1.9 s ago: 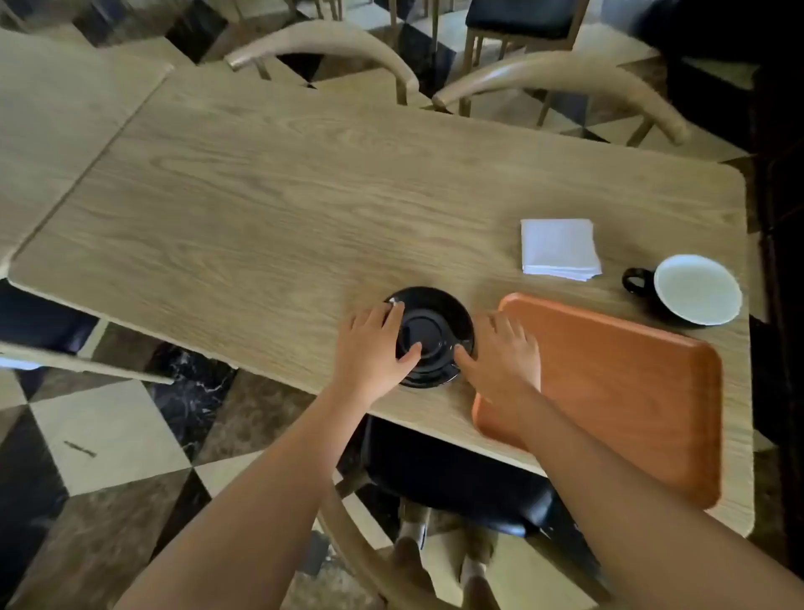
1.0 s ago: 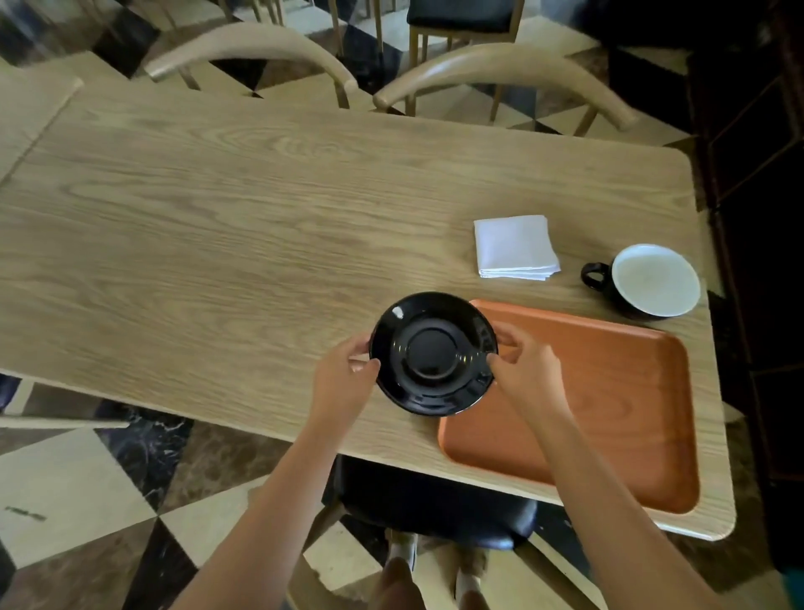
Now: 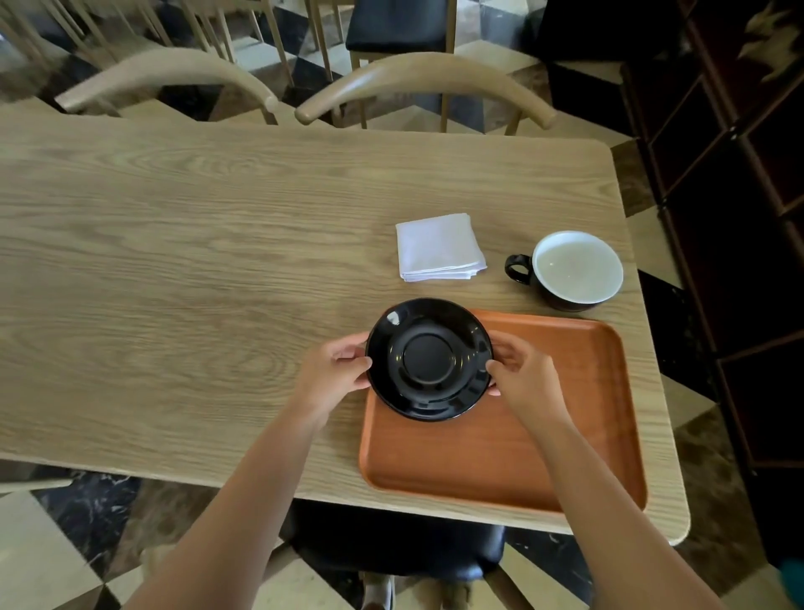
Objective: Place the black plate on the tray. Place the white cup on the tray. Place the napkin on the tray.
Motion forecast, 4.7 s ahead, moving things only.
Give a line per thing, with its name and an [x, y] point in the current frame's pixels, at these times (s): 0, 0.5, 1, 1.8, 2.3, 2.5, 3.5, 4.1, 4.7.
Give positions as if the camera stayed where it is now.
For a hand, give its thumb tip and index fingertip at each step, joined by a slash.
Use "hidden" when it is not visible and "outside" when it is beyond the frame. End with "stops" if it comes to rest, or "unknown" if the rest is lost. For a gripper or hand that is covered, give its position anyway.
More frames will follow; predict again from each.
black cup with white interior: [575, 270] [575, 270] [575, 270] [595, 319] [589, 342] [589, 338] [596, 337] stops
folded white napkin: [438, 247] [438, 247] [438, 247] [438, 247] [438, 247] [438, 247] [438, 247] [436, 246] [469, 241]
left hand: [366, 361]/[373, 333] [439, 314]/[434, 279] [548, 314]/[559, 260] [572, 357]/[554, 325] [560, 379]/[547, 354] [560, 373]/[546, 350] [419, 259]/[420, 231] [403, 260]/[410, 252] [427, 259]/[433, 240]
right hand: [491, 365]/[477, 336] [579, 315]/[575, 296] [600, 332]/[600, 290] [615, 369]/[622, 335] [613, 394]/[619, 358] [616, 393]/[622, 354] [465, 244]/[469, 210] [473, 257]/[465, 234] [517, 256]/[512, 222]

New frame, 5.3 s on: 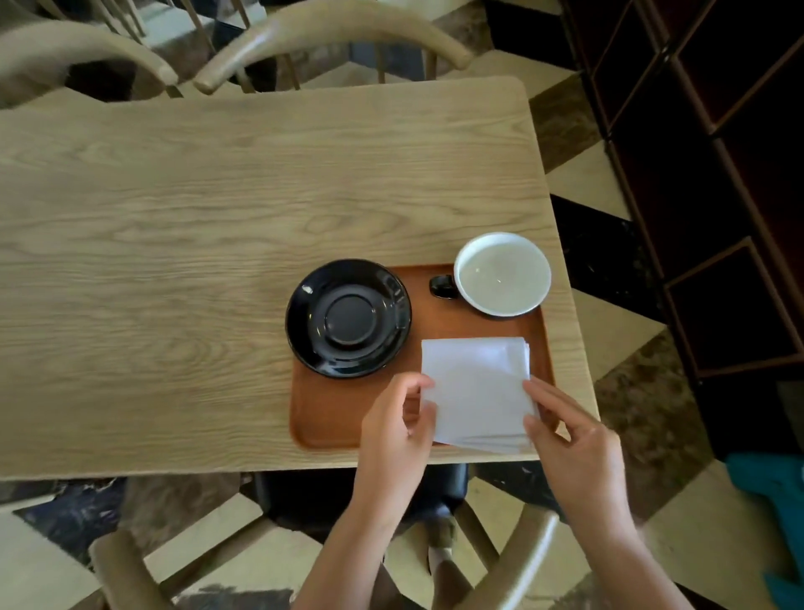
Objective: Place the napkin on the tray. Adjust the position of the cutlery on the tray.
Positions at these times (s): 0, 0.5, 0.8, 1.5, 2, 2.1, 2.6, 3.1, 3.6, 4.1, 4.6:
black saucer plate: [348, 318] [348, 318] [348, 318] [348, 317] [355, 334] [356, 341] [358, 346] [351, 346] stops
black cup with white interior: [501, 275] [501, 275] [501, 275] [501, 275] [501, 275] [501, 275] [501, 275] [501, 275] [497, 279] [480, 292] [480, 292]
folded white napkin: [476, 392] [491, 384] stops
left hand: [431, 402]/[436, 383] [457, 419]/[459, 382] [469, 456]/[471, 400] [355, 414]/[342, 366] [351, 428]/[343, 385] [350, 437]/[343, 392] [352, 448]/[343, 397] [459, 332]/[457, 275] [466, 320]/[456, 304] [449, 337]/[440, 316] [485, 417]/[489, 390]
right hand: [525, 416]/[524, 374] [527, 411]/[527, 381] [510, 419]/[505, 386] [403, 391]/[399, 353] [403, 404]/[398, 377] [404, 411]/[398, 383] [401, 421]/[398, 389] [509, 322]/[516, 273] [519, 330]/[525, 304] [503, 343]/[511, 320] [512, 416]/[521, 366]

